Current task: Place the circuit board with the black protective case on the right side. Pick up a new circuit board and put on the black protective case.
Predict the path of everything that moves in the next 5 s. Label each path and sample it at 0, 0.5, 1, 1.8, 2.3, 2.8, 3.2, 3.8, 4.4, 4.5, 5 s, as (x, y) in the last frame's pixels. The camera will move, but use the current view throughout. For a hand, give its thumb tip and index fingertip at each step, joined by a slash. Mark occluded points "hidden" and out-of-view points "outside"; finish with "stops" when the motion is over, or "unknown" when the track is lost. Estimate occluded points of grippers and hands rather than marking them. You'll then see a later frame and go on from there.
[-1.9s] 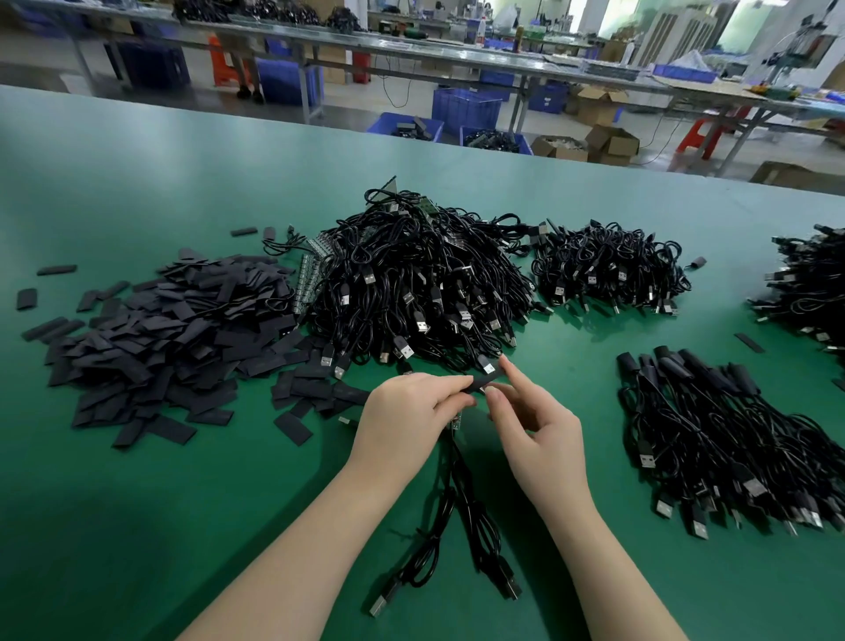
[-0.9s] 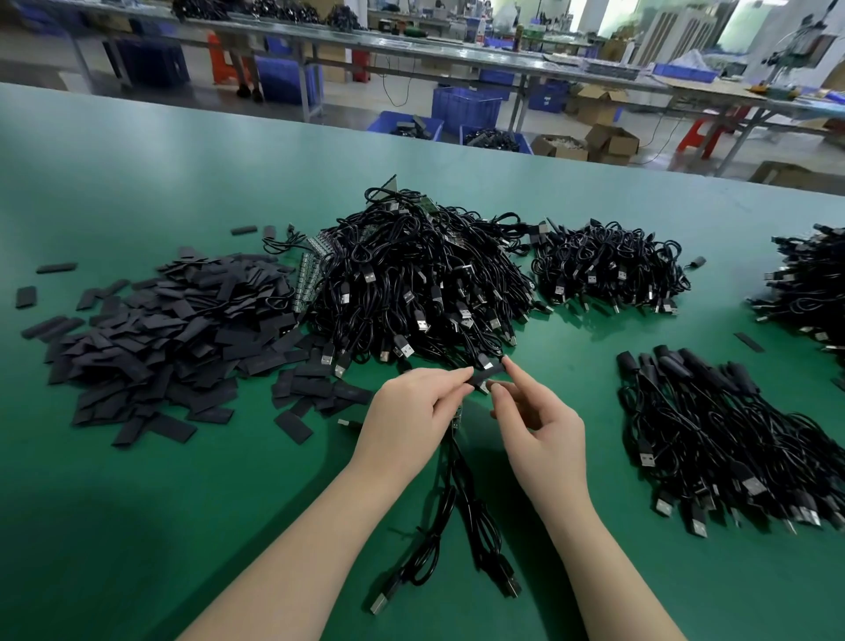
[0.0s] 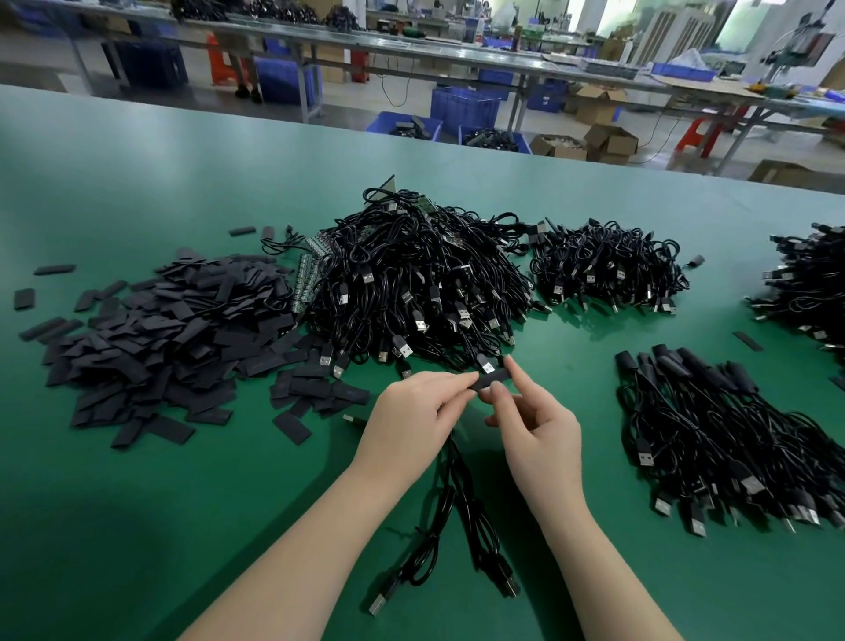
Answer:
black USB cable with circuit board: (354, 420) (456, 407) (458, 401) (717, 378) hidden hidden hidden hidden hidden hidden hidden
black protective sleeve: (491, 378) (513, 386) (521, 346) (740, 303) hidden hidden hidden hidden hidden hidden hidden
black USB cable with circuit board: (425, 547) (425, 547) (425, 547) (425, 547) (427, 547) (429, 546) (438, 543) (437, 541) (439, 533) (440, 529) (425, 488)
black USB cable with circuit board: (479, 526) (479, 526) (479, 526) (479, 526) (480, 526) (479, 533) (485, 534) (484, 532) (492, 530) (492, 530) (505, 498)
left hand: (468, 391)/(476, 369) (488, 406)/(486, 357) (470, 404)/(478, 379) (422, 343)/(423, 324) (455, 400)/(448, 385) (460, 391)/(459, 373) (467, 392)/(467, 381) (464, 395)/(463, 381) (459, 392)/(462, 393) (462, 391)/(462, 390) (448, 366)/(452, 348)
right hand: (493, 389)/(507, 350) (497, 383)/(490, 402) (491, 386)/(490, 369) (720, 345)/(714, 345) (486, 395)/(494, 381) (467, 398)/(473, 386) (475, 389)/(474, 385) (470, 391)/(473, 386) (469, 389)/(468, 392) (475, 385)/(474, 388) (504, 363)/(509, 366)

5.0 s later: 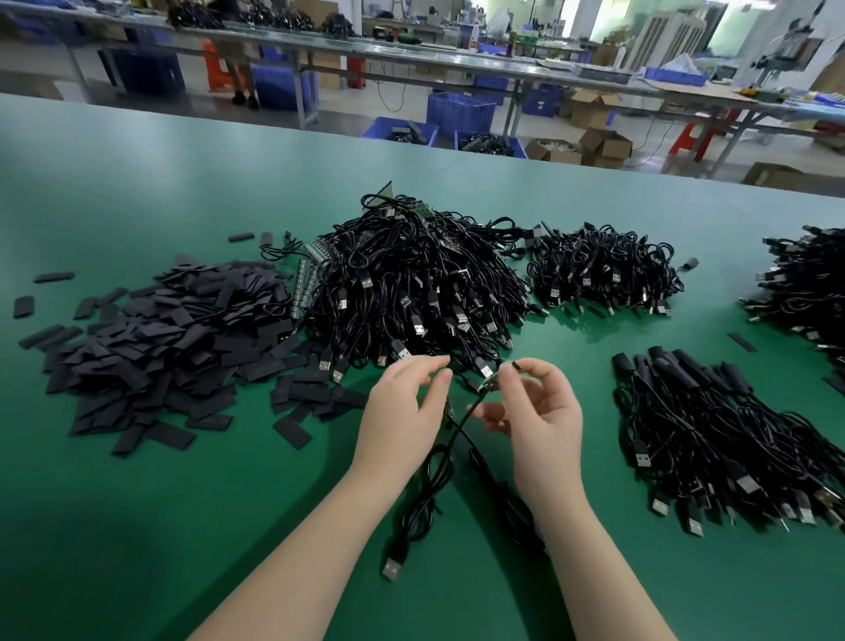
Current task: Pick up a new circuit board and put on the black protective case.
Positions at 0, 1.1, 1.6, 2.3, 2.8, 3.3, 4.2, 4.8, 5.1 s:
black USB cable with circuit board: (425, 492) hidden hidden (338, 388) (337, 404) (343, 413) stops
black protective sleeve: hidden hidden hidden (526, 322) (503, 380) (490, 390) (485, 383) (492, 385) (512, 376)
right hand: (502, 366)/(506, 369) (379, 382)/(374, 368) unknown

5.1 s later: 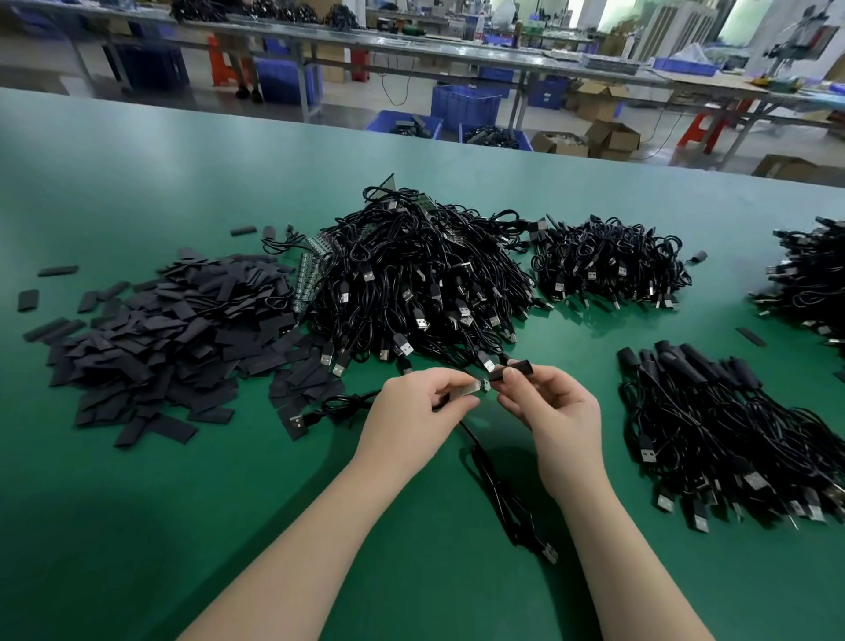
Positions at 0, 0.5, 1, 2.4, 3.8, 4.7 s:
black protective sleeve: (515, 370) (501, 377) (501, 377) (495, 379) (501, 373) (501, 375)
right hand: (505, 375)/(505, 373) (491, 384)/(497, 379) (491, 387)/(497, 379) (487, 389)/(491, 379) (492, 378)/(491, 364) (486, 380)/(488, 371)

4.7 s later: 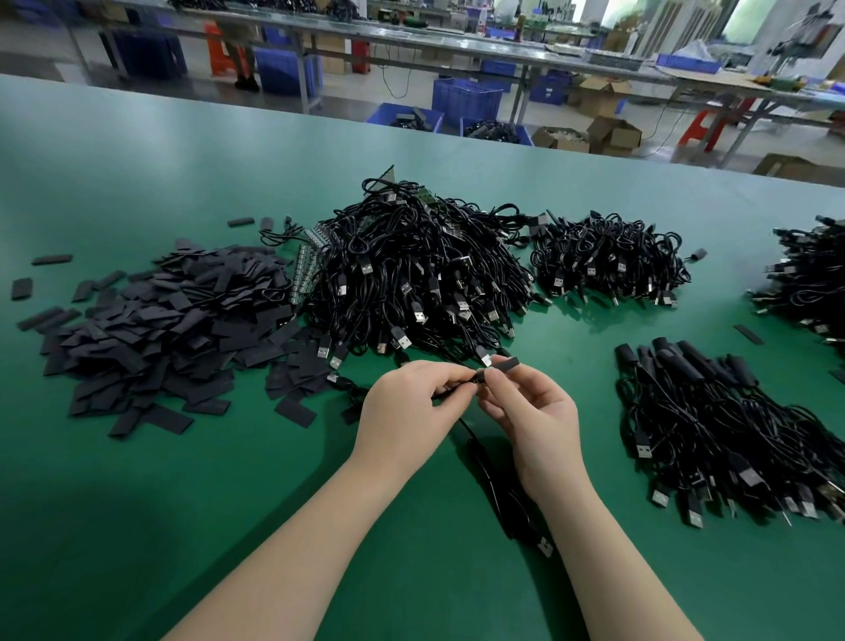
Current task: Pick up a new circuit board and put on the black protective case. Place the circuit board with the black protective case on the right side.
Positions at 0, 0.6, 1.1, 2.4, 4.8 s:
black USB cable with circuit board: (355, 398) (355, 398) (353, 397) (619, 401) hidden
black protective sleeve: (499, 369) (495, 368) (489, 369) (664, 266) hidden
left hand: (468, 386)/(476, 372) (465, 384)/(474, 366) (464, 378)/(473, 366) (454, 365)/(466, 355) unknown
right hand: (484, 375)/(486, 365) (480, 377)/(499, 342) (477, 372)/(482, 356) (634, 307)/(609, 317) (332, 393)/(310, 388)

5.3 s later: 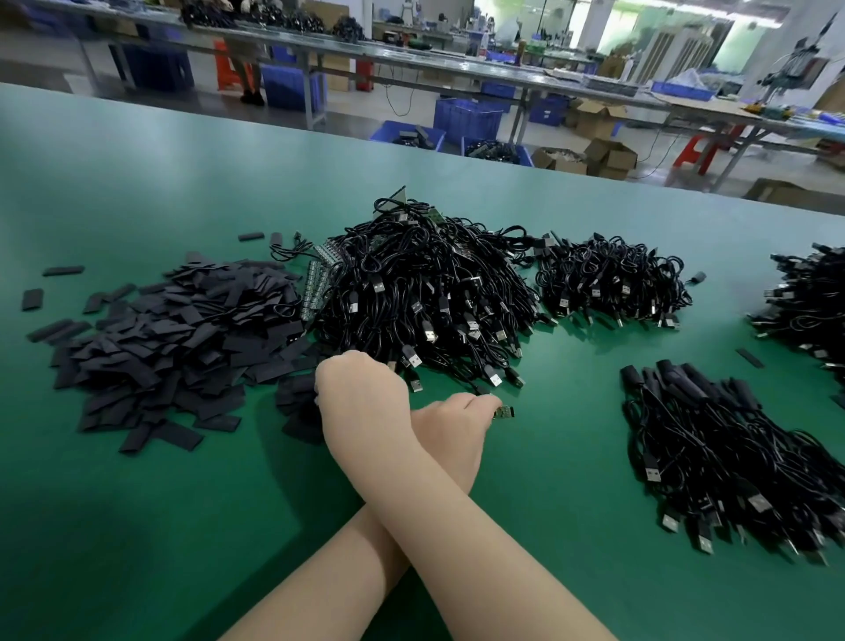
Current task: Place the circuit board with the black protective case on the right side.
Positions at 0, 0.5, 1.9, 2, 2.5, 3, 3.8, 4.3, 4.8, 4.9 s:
black USB cable with circuit board: hidden (386, 395) (348, 472) stops
black protective sleeve: hidden (484, 312) (498, 399) (498, 399) (498, 394) (501, 398) (510, 393) stops
right hand: (351, 402)/(341, 399) (493, 319)/(494, 313) (500, 399)/(506, 396) (500, 400)/(506, 396) (488, 402)/(490, 389) (490, 402)/(492, 397) (503, 399)/(507, 394) stops

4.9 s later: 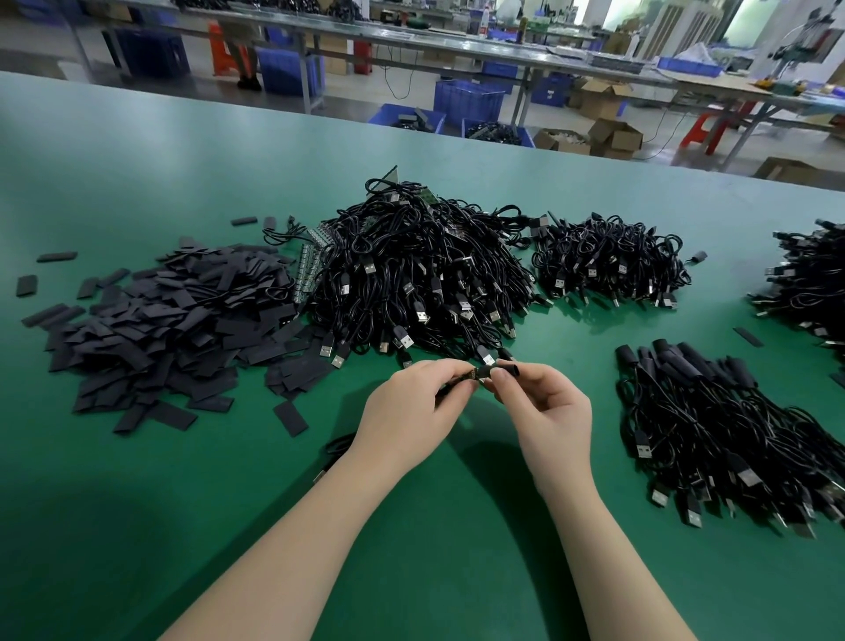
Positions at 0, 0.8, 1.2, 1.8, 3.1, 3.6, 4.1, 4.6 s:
left hand: (468, 379)/(477, 370) (472, 378)/(480, 364) (472, 379)/(480, 360) (476, 384)/(488, 363) (484, 386)/(488, 368) (477, 384)/(484, 369) stops

